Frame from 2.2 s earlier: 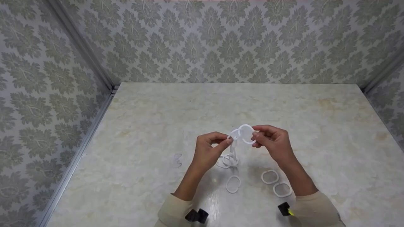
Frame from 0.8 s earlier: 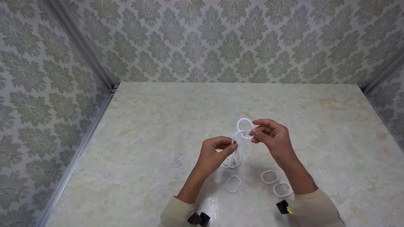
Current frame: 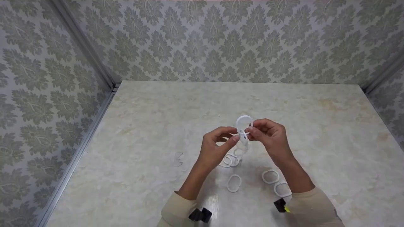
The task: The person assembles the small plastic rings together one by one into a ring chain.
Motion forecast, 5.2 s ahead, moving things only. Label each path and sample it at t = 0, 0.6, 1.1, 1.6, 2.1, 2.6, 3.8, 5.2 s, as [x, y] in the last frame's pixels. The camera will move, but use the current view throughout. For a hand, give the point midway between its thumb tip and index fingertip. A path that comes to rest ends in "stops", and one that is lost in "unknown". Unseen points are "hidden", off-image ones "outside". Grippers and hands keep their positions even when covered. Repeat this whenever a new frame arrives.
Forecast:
white plastic ring: [245, 125] [243, 125] [242, 126] [239, 125] [238, 124] stops
left hand: [235, 133] [236, 131] [233, 130] [230, 130] [229, 131] stops
right hand: [246, 126] [241, 129] [240, 132] [238, 144] [232, 168] [231, 178] [231, 183] [233, 182]

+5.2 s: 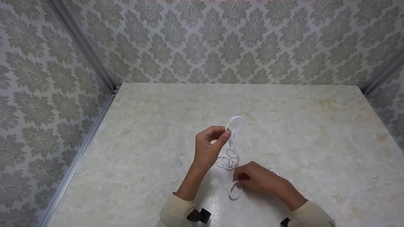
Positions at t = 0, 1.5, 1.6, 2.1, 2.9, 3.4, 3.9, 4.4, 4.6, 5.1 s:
white plastic ring: [235, 124] [235, 128] [235, 128] [236, 129] [236, 128] [237, 129] [239, 130] [239, 130] [238, 131] [240, 133]
white plastic ring: [236, 190] [236, 173] [236, 171] [238, 157] [246, 130] [245, 124] [241, 121] [238, 123] [239, 124] [249, 122]
left hand: [226, 131] [225, 130] [225, 130] [226, 130] [228, 132] [230, 133] [231, 134] stops
right hand: [233, 183] [235, 167] [237, 164] [241, 153] [248, 128] [249, 122] [244, 120] [240, 122] [241, 123] [248, 114]

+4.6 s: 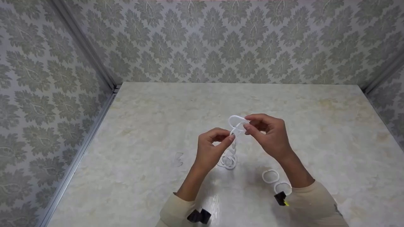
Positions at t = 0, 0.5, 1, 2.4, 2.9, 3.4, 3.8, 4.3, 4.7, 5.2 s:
white plastic ring: [239, 123] [249, 121] [245, 124] [242, 130] [242, 131] [241, 130] [239, 130] [238, 130] stops
right hand: [241, 122] [248, 113] [242, 118] [244, 125] [251, 130] [266, 142] [276, 156] [278, 180] [277, 187] [273, 184]

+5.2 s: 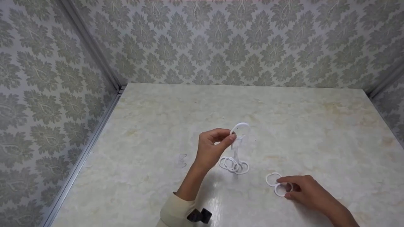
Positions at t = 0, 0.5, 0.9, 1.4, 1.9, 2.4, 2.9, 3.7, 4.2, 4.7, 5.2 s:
white plastic ring: [240, 131] [239, 131] [239, 132] [241, 132] [242, 133] [243, 133] [245, 134] [246, 135] [245, 136] [246, 137] [247, 139]
white plastic ring: [283, 189] [280, 184] [280, 181] [282, 171] [272, 155] [265, 148] [262, 142] [260, 139] [258, 140] [257, 134] [257, 125]
left hand: [232, 134] [231, 134] [231, 134] [233, 135] [234, 136] [235, 136] [236, 136] [236, 136] [236, 136] [238, 139] [240, 144]
right hand: [276, 188] [277, 181] [280, 176] [279, 160] [268, 147] [261, 139] [257, 132] [254, 128] [251, 129] [253, 123] [257, 117]

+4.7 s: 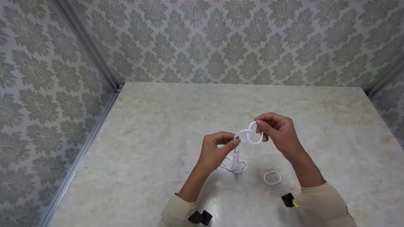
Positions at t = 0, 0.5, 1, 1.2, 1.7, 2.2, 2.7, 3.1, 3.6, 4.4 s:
white plastic ring: [255, 132] [254, 124] [250, 126] [247, 127] [245, 128] [243, 129] [242, 128] stops
left hand: [236, 138] [238, 142] [235, 134] [234, 133] [235, 134] [234, 133] [231, 133] stops
right hand: [251, 121] [255, 116] [252, 119] [250, 120] [248, 122] [248, 125] [255, 132] [260, 143] [266, 164] [270, 176]

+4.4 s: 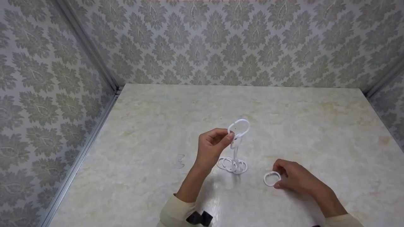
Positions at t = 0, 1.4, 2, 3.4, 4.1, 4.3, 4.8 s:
white plastic ring chain: [235, 152] [234, 152] [235, 155] [238, 158] [248, 154] stops
white plastic ring: [239, 128] [240, 130] [246, 137] [250, 141] [258, 134] [261, 133] [279, 129]
white plastic ring: [272, 178] [280, 155] [269, 136] [256, 135] [260, 120] [266, 120] [285, 115]
left hand: [229, 133] [230, 134] [236, 137] [240, 141] [230, 142] [219, 149] [205, 149]
right hand: [270, 177] [274, 145] [263, 126] [247, 125] [256, 115] [262, 113] [281, 107]

